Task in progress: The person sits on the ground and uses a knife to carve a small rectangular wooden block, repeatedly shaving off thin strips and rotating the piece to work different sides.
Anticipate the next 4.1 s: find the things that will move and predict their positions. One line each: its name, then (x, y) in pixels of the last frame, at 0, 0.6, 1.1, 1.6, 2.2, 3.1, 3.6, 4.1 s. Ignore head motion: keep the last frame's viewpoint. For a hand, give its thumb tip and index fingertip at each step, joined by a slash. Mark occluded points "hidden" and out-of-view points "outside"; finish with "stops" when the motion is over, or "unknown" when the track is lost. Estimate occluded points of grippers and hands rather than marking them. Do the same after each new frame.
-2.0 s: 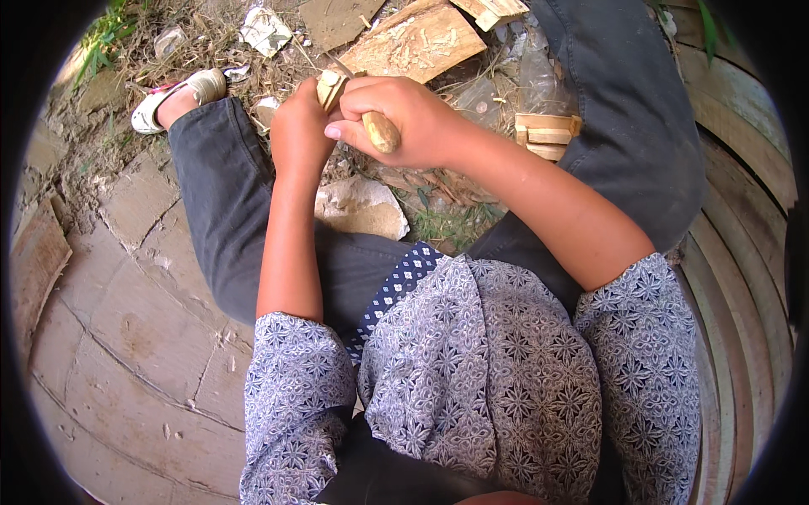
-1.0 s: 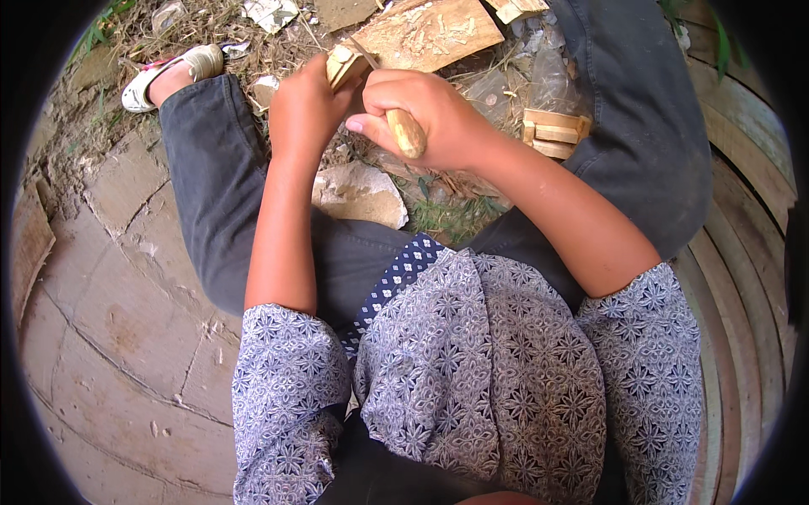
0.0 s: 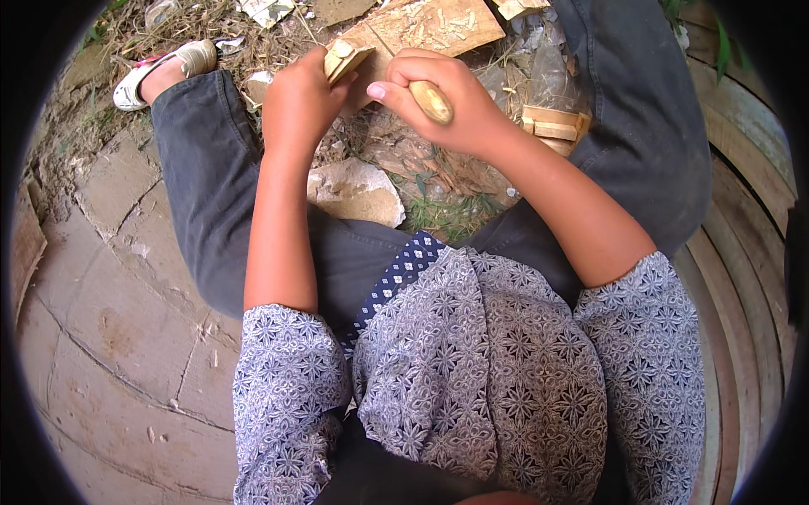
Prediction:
knife with wooden handle: (404, 71) (372, 67) (380, 67) (388, 75) (394, 79) (440, 51) (422, 76) (411, 73)
left hand: (346, 75)/(327, 64) (342, 82)/(327, 71) (351, 75)/(328, 66) (353, 73)/(331, 64) (351, 70)/(333, 53) stops
right hand: (370, 98)/(407, 98) (339, 101)/(386, 95) (348, 102)/(389, 97) (360, 113)/(401, 106) (359, 122)/(406, 113) (447, 31)/(453, 35) (425, 60)/(442, 74) (405, 72)/(429, 77)

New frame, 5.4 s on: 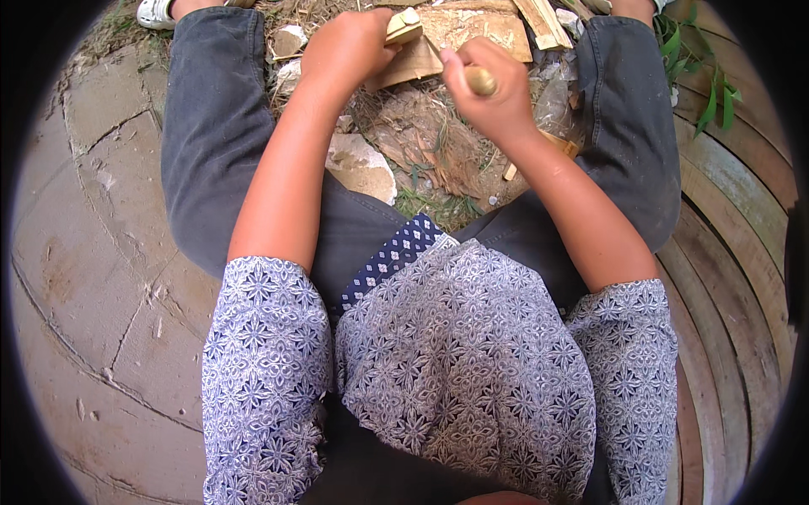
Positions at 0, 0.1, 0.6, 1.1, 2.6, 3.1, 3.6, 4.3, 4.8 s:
small rectangular wooden block: (402, 29) (402, 35) (397, 33) (379, 36) (382, 39) (391, 37) (400, 37) (382, 44) (400, 60)
knife with wooden handle: (450, 63) (470, 69) (446, 64) (449, 70) (469, 67) (464, 68) (451, 56) (433, 70) (450, 79)
left hand: (390, 46)/(382, 29) (391, 49)/(382, 32) (389, 47)/(381, 29) (380, 49)/(370, 30) (384, 51)/(363, 40) (393, 50)/(369, 38) (399, 50)/(380, 36) (372, 58)/(361, 44) (383, 80)/(383, 64)
right hand: (443, 59)/(464, 73) (469, 56)/(484, 72) (435, 66)/(457, 77) (439, 69)/(460, 82) (486, 78)/(497, 78) (480, 89)/(468, 64) (473, 79)/(463, 76) (444, 97)/(437, 85) (461, 120)/(454, 116)

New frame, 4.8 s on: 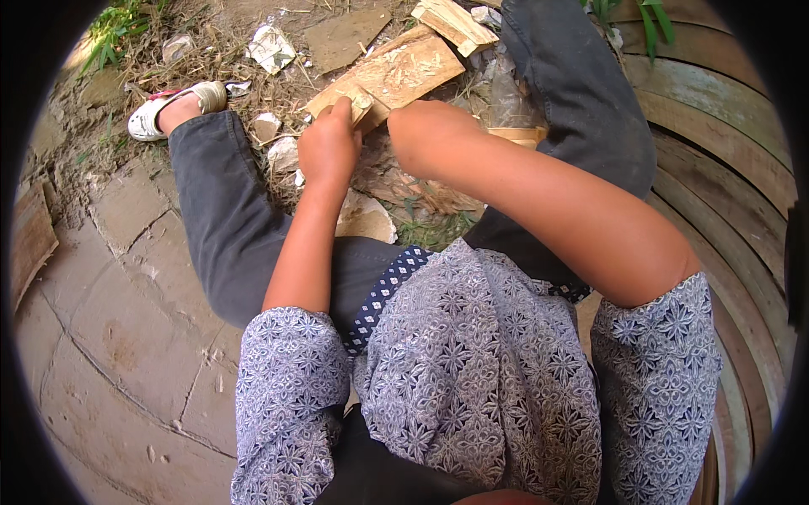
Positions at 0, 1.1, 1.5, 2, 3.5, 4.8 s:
knife with wooden handle: (396, 114) (413, 117) (395, 118) (387, 108) (394, 108) (410, 118)
right hand: (417, 148)/(415, 144) (440, 136)/(417, 117) (417, 144)/(403, 125) (406, 131)/(391, 112) (420, 134)/(416, 132) (422, 133)/(415, 117)

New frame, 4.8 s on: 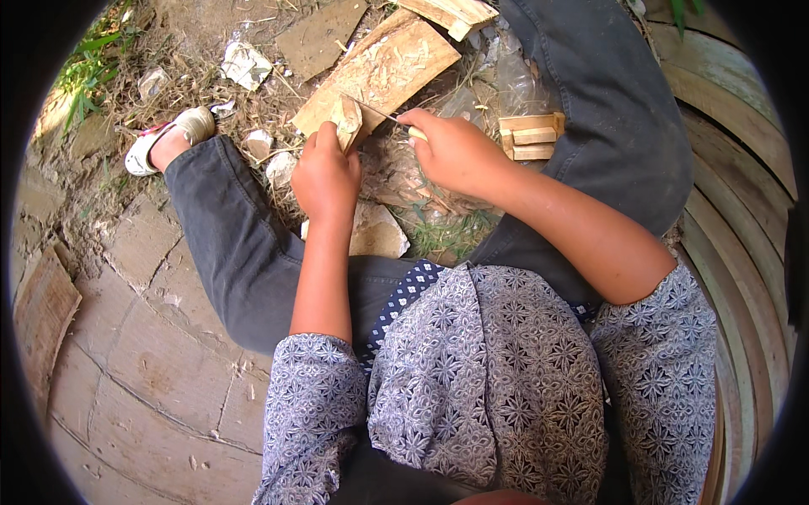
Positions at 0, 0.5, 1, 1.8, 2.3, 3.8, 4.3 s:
small rectangular wooden block: (346, 122) (352, 117) (338, 115) (330, 105) stops
knife with wooden handle: (402, 124) (391, 114) (389, 103) (385, 101) (392, 107) (374, 92) (381, 91)
left hand: (345, 150)/(333, 142) (350, 143)/(338, 133) (339, 137)/(324, 132) (338, 114)/(317, 108) (336, 114)/(317, 104) (334, 109)/(319, 96) (344, 100)/(325, 95)
right hand: (417, 140)/(408, 121) (408, 136)/(402, 120) (392, 115)/(393, 100) (389, 112)/(387, 96) (393, 112)/(393, 96) (389, 114)/(394, 107) (396, 112)/(403, 98)

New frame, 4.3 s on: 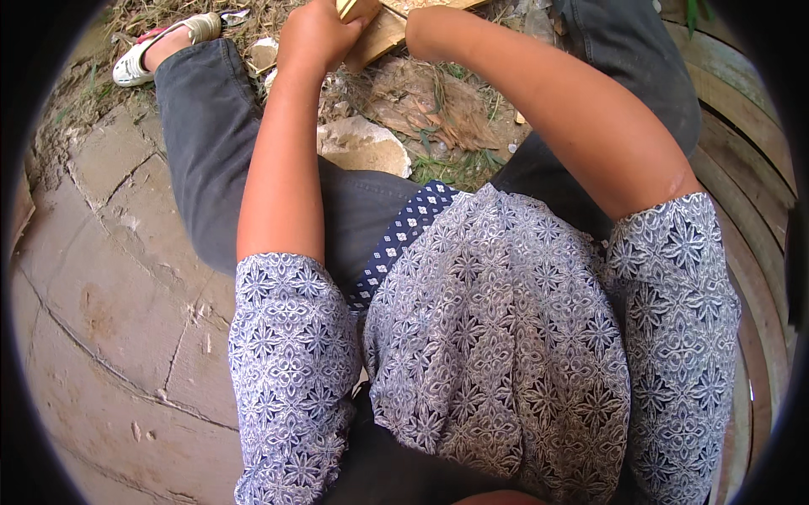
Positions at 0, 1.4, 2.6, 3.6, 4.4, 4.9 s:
small rectangular wooden block: (356, 11) (365, 21) (373, 4) (375, 13) (369, 7) (364, 8)
knife with wooden handle: (408, 19) (466, 14) (414, 5) (399, 3) (414, 9) (416, 16)
left hand: (375, 6)/(352, 2) (365, 46)/outside (377, 14)/(346, 11) (382, 22)/(348, 20) (375, 9)/(338, 10) (368, 8)/(332, 10)
right hand: (421, 41)/(429, 32) (452, 23)/(452, 21) (430, 39)/(433, 26) (429, 40)/(425, 24) (433, 46)/(431, 32) (439, 59)/(439, 59)

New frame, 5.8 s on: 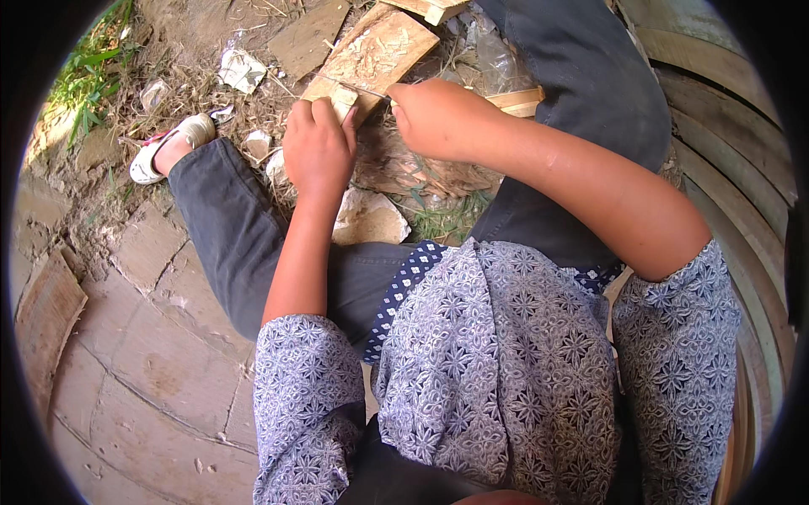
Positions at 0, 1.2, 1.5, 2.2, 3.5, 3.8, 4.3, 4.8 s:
small rectangular wooden block: (340, 106) (349, 108) (347, 97) (354, 113) (312, 88) (325, 98) (328, 105) (338, 103)
knife with wooden handle: (388, 98) (395, 91) (367, 75) (417, 67) (375, 35) (387, 71) (382, 94) (373, 91)
left hand: (353, 110)/(327, 112) (363, 112)/(339, 112) (362, 107)/(336, 109) (388, 127)/(359, 109) (326, 116)/(308, 84) (326, 101)/(309, 97) (345, 96)/(308, 101) (351, 95)/(316, 103)
right hand: (400, 111)/(406, 108) (401, 102)/(401, 86) (371, 86)/(374, 76) (411, 81)/(415, 69) (357, 56)/(367, 45) (393, 81)/(378, 56) (397, 104)/(378, 84) (393, 116)/(386, 103)

